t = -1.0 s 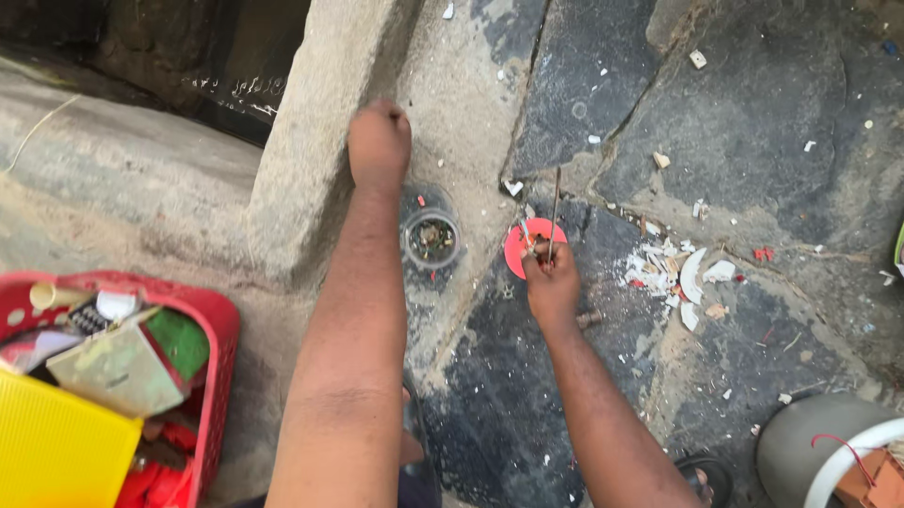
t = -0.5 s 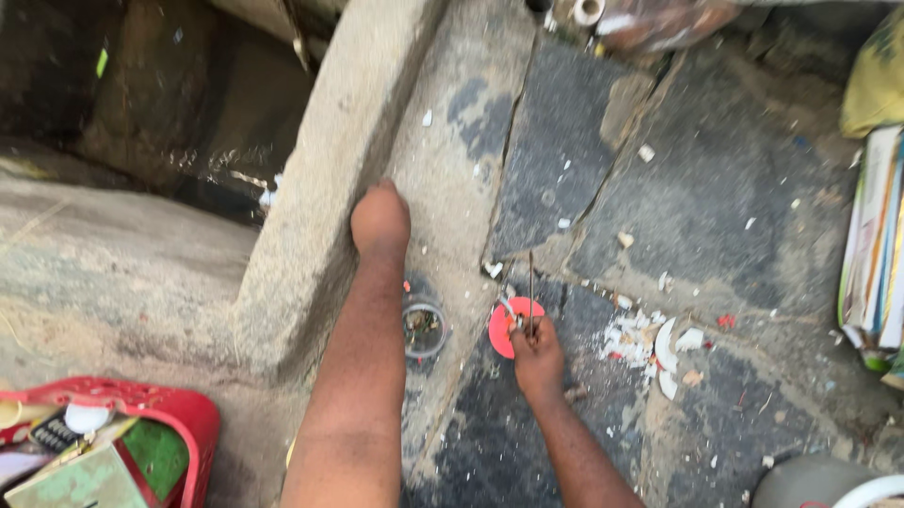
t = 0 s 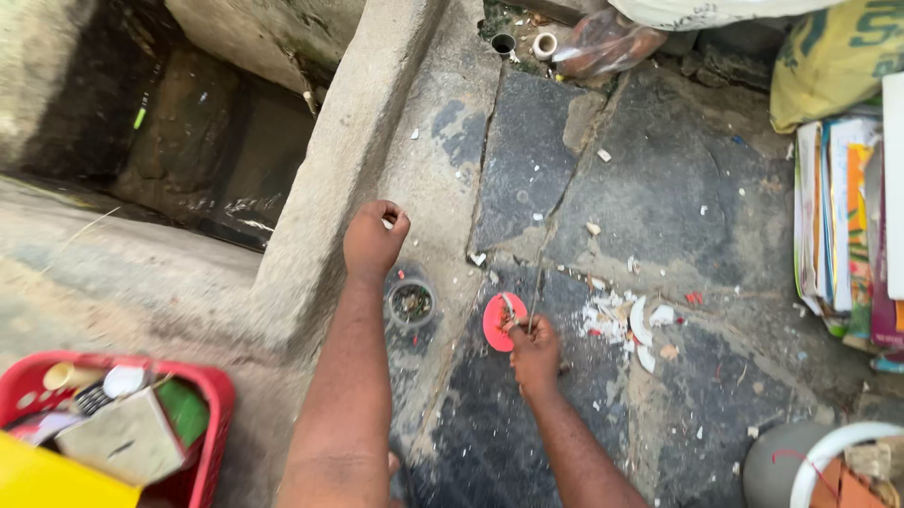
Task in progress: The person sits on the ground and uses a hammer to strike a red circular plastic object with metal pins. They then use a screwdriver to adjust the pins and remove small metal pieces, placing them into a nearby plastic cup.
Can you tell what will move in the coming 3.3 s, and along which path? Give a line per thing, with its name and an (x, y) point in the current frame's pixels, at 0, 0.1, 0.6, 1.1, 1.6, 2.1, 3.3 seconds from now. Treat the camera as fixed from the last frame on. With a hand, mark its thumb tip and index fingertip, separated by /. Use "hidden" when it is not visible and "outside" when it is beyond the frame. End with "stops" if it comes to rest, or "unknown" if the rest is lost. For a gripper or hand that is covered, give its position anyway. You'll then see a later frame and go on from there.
red circular plastic object with metal pins: (504, 322) (510, 323) (597, 409) (589, 451) (558, 412) (555, 407) (566, 416)
thin metal screwdriver: (534, 306) (539, 319) (664, 392) (643, 455) (607, 391) (600, 394) (610, 416)
small metal piece: (388, 223) (386, 234) (356, 305) (391, 321) (428, 338) (463, 354) (474, 354)
left hand: (405, 218)/(399, 217) (402, 229)/(394, 227) (371, 305)/(364, 294) (463, 399)/(460, 393) (469, 347)/(462, 339) (472, 352)/(464, 347) (474, 356)/(473, 344)
right hand: (509, 326)/(518, 326) (519, 327)/(530, 328) (604, 415)/(616, 418) (606, 455)/(615, 454) (565, 415)/(574, 418) (565, 413)/(572, 414) (577, 423)/(584, 425)

